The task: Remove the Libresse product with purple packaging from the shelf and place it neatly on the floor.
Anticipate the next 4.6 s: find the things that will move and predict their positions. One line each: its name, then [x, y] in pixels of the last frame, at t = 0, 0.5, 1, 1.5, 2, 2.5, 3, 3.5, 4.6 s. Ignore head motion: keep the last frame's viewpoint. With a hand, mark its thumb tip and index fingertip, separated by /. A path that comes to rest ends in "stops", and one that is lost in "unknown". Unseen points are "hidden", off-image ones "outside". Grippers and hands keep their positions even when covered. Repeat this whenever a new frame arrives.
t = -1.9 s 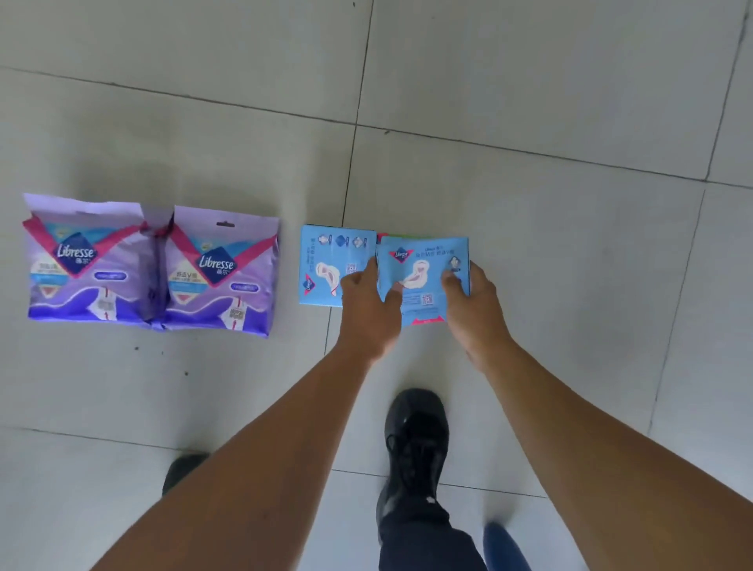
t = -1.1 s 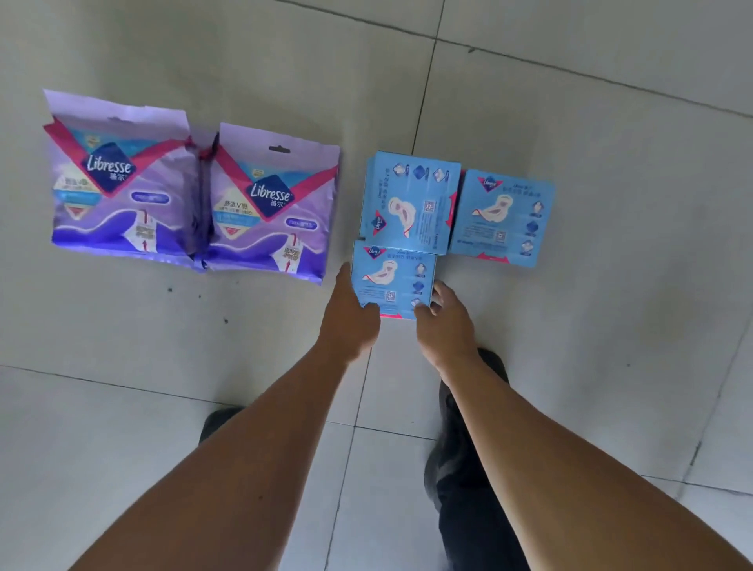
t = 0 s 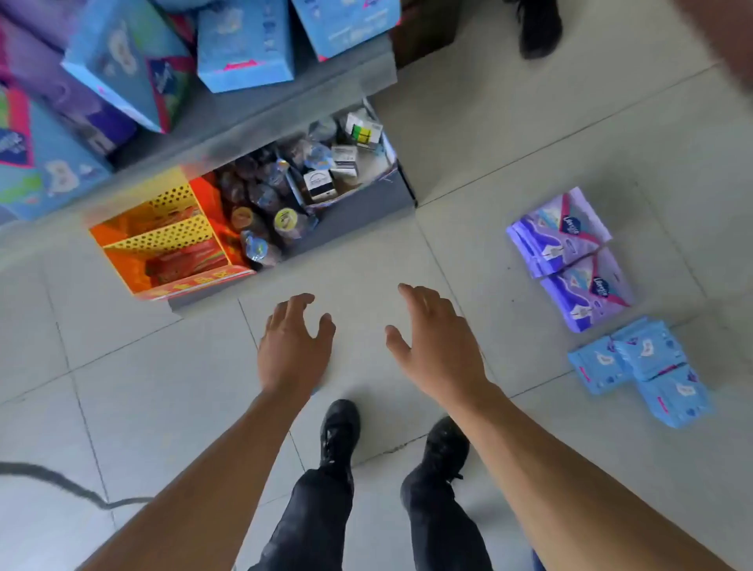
small blue Libresse pack with green stripes: hidden [285, 378] [337, 360] [620, 376] [681, 432] [634, 406] stops
left hand: [324, 314]/[312, 295] [272, 376]/[262, 365] [321, 358]/[316, 347] [592, 366]/[576, 342] [658, 391]/[661, 373] [625, 384]/[625, 373] [640, 375]/[643, 362] [710, 185]/[696, 147] outside
right hand: [389, 327]/[402, 286] [301, 375]/[317, 362] [354, 362]/[364, 357] [616, 400]/[631, 400] [674, 455]/[680, 460] [626, 424]/[631, 426] [662, 414]/[670, 412] [735, 225]/[745, 208] outside

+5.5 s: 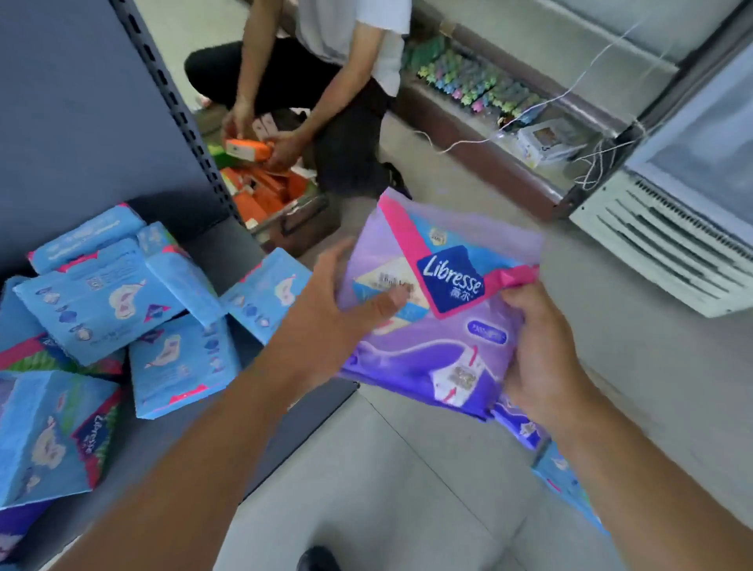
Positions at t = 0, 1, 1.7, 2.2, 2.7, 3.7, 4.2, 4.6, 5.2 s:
purple Libresse bag: [438, 304] [587, 412] [534, 396] hidden hidden [527, 398] stops
small blue Libresse pack: [184, 363] [184, 363] [184, 363] [184, 363] [184, 363] [172, 361] [108, 446] [106, 440] [506, 389]
small blue Libresse pack with green stripes: [56, 436] [56, 436] [56, 436] [56, 436] [56, 436] [61, 434] [52, 503] [158, 487] hidden
left hand: [411, 288]/[377, 251] [580, 406]/[569, 385] [519, 386]/[516, 371] [562, 320]/[551, 299] [267, 380]/[241, 347] [44, 493]/outside [8, 485]/[15, 474] [96, 459]/[69, 429] [512, 378]/[485, 358]
right hand: [488, 291]/[474, 272] [594, 425]/[602, 433] [546, 408]/[559, 411] [582, 335]/[574, 318] [340, 360]/[332, 309] [130, 421]/[184, 361] [83, 547]/[127, 445] [103, 542]/[138, 437] [542, 392]/[518, 368]

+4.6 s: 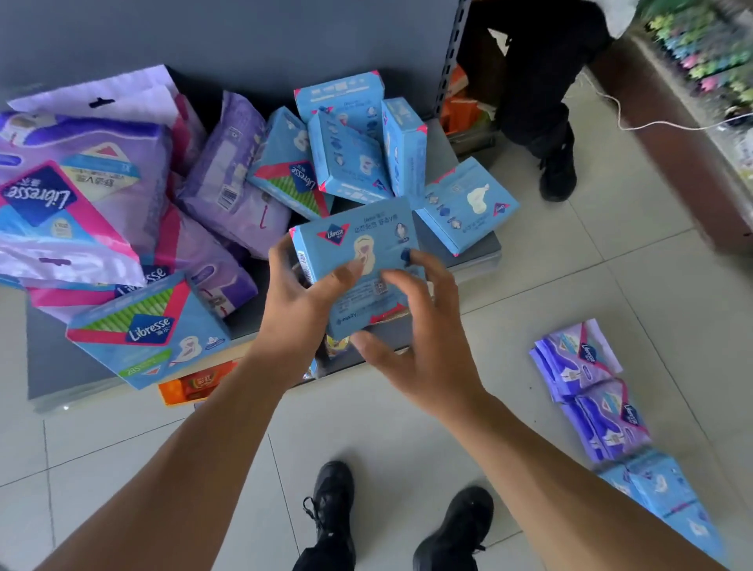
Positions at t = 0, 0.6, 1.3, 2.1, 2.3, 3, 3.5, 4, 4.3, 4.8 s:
small blue Libresse pack: [360, 257] [708, 383] outside [655, 537] [670, 564] [657, 551] hidden hidden hidden hidden
small blue Libresse pack with green stripes: [367, 313] hidden hidden [646, 494] [644, 504] [641, 506] hidden hidden hidden hidden
left hand: [366, 265]/[323, 240] [712, 369]/[675, 342] outside/[724, 543] [655, 530]/[650, 509] [661, 547]/[660, 531] [623, 496]/[616, 469] [750, 485]/[739, 450] [628, 376]/[614, 328] [422, 319]/[398, 264] [293, 256]/[272, 222]
right hand: [355, 327]/[387, 265] [739, 398]/[702, 367] outside [658, 547]/[663, 543] outside outside outside [638, 401]/[651, 360] [474, 317]/[501, 254] [317, 246]/[335, 207]

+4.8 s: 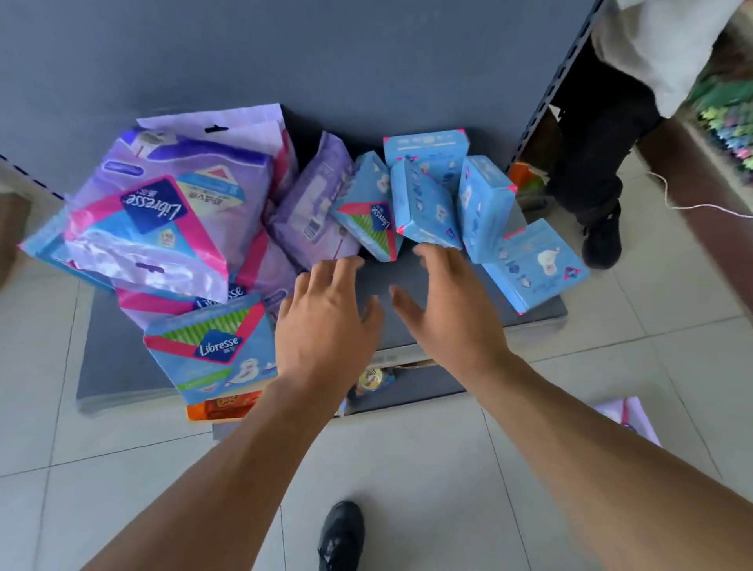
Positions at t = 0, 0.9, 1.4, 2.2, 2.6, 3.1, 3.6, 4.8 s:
purple Libresse bag: [168, 212] [184, 132] [447, 299] [662, 530] [565, 485] [555, 459] stops
left hand: [373, 296]/[355, 259] [182, 216]/[161, 228] [425, 359]/[428, 313] [679, 507]/[656, 475] [574, 467]/[568, 450] [551, 452]/[558, 434] [681, 447]/[670, 420] [143, 324]/[114, 316]
right hand: [395, 288]/[416, 252] [237, 189]/[249, 199] [502, 276]/[497, 244] outside [587, 513]/[584, 515] [566, 486]/[569, 492] [687, 489]/[685, 470] [222, 348]/[254, 309]

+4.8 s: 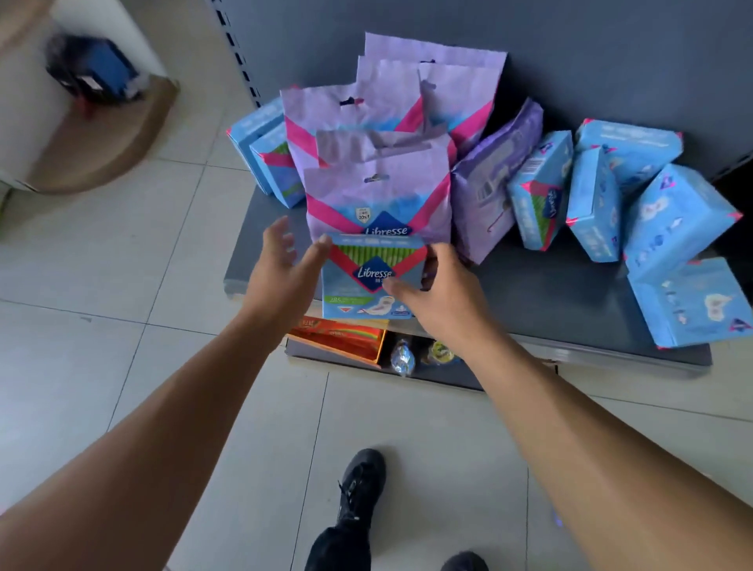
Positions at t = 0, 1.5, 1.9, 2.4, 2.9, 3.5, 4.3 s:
small blue Libresse pack with green stripes: [373, 277] outside outside outside stops
purple Libresse bag: [379, 210] hidden hidden hidden hidden hidden [379, 248]
left hand: [327, 234]/[294, 218] outside outside outside outside outside [356, 298]/[322, 241]
right hand: [381, 278]/[412, 253] outside outside outside outside outside [410, 289]/[444, 249]

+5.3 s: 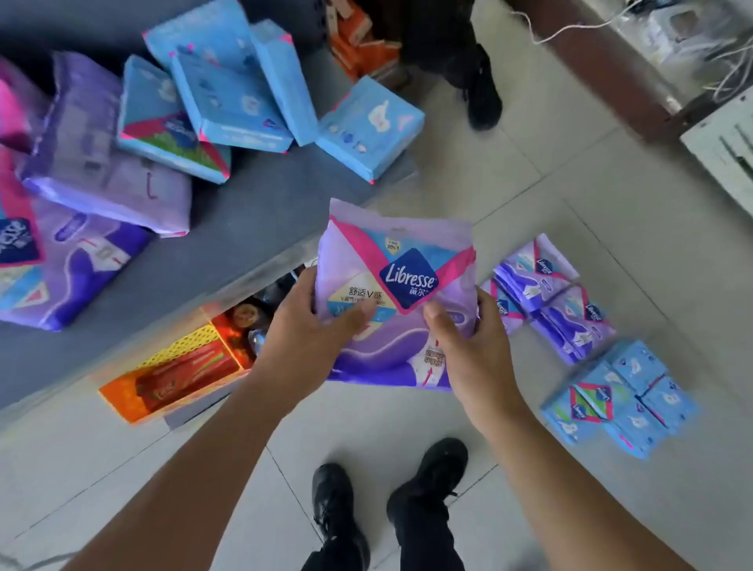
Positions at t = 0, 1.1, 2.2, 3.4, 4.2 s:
purple Libresse bag: [398, 294] [507, 310] [515, 297] stops
purple Libresse bag: [100, 153] [100, 153] [100, 153] [41, 153] [191, 228]
left hand: [375, 297]/[354, 280] [488, 309]/[486, 289] [296, 232]/[273, 204] [36, 221]/[29, 210] [135, 224]/[134, 215]
right hand: [426, 303]/[446, 288] [504, 330]/[505, 335] [354, 210]/[354, 153] [77, 200]/[89, 199] [247, 158]/[249, 190]

